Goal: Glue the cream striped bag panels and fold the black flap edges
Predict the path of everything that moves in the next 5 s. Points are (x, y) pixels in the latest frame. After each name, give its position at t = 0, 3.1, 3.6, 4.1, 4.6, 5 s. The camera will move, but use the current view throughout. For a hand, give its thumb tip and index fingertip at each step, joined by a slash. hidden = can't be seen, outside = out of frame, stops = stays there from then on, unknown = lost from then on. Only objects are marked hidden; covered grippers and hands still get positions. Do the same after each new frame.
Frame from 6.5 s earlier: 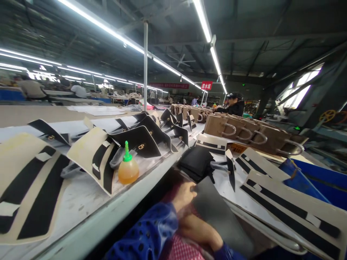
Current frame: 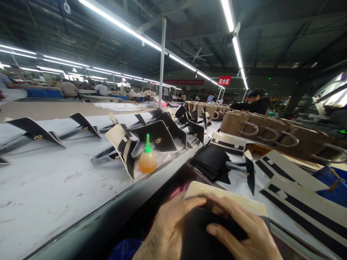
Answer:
black lining sheet: (214, 235) (200, 237) (197, 236) (202, 235) (201, 231) (205, 234)
cream striped bag panel with black face: (222, 199) (200, 202) (203, 203) (205, 204) (200, 200) (199, 207)
left hand: (199, 226)/(202, 200) (199, 233)/(210, 203) (192, 215)/(198, 204) (184, 214)/(190, 205) (177, 208)/(185, 197) (182, 216)/(192, 205)

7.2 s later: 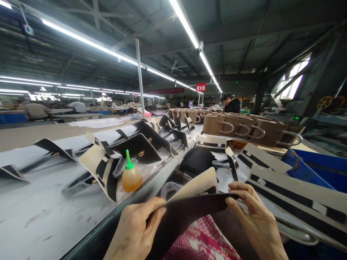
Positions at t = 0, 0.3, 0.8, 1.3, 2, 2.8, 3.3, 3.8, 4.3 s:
black lining sheet: (192, 211) (200, 225) (202, 225) (211, 223) (217, 224) (215, 227) (222, 226) (175, 225) hidden
cream striped bag panel with black face: (198, 186) (202, 197) (199, 196) (206, 193) (215, 195) (213, 196) (228, 195) (185, 226) (186, 218)
left hand: (164, 207)/(168, 211) (164, 219)/(170, 222) (166, 214)/(179, 210) (188, 204)/(195, 208) (202, 204)/(209, 213) (193, 209)/(198, 207) (222, 199)/(232, 193) (177, 168)/(180, 189) (167, 214)/(184, 177)
right hand: (227, 195)/(226, 198) (235, 196)/(233, 202) (243, 197)/(249, 198) (240, 198)/(247, 199) (237, 199)/(240, 207) (236, 200)/(240, 211) (230, 204)/(232, 214) (241, 206)/(227, 196) (202, 197)/(205, 206)

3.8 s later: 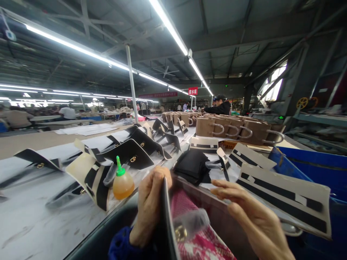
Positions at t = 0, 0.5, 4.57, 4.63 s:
cream striped bag panel with black face: (171, 227) (174, 220) (173, 229) (175, 232)
left hand: (164, 171)/(168, 192) (153, 218)/(172, 181) (134, 206)/(130, 209) (135, 207)/(132, 209)
right hand: (224, 204)/(212, 195) (191, 199)/(194, 208) (209, 201)/(213, 208) (209, 201)/(215, 209)

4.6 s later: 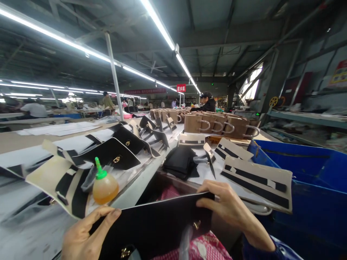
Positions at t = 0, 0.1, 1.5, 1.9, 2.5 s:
cream striped bag panel with black face: (160, 227) (162, 230) (191, 227) (198, 218) hidden
right hand: (195, 195)/(198, 201) (195, 195)/(200, 202) (210, 225)/(209, 215) (235, 199)/(237, 203) (259, 141)/(257, 139)

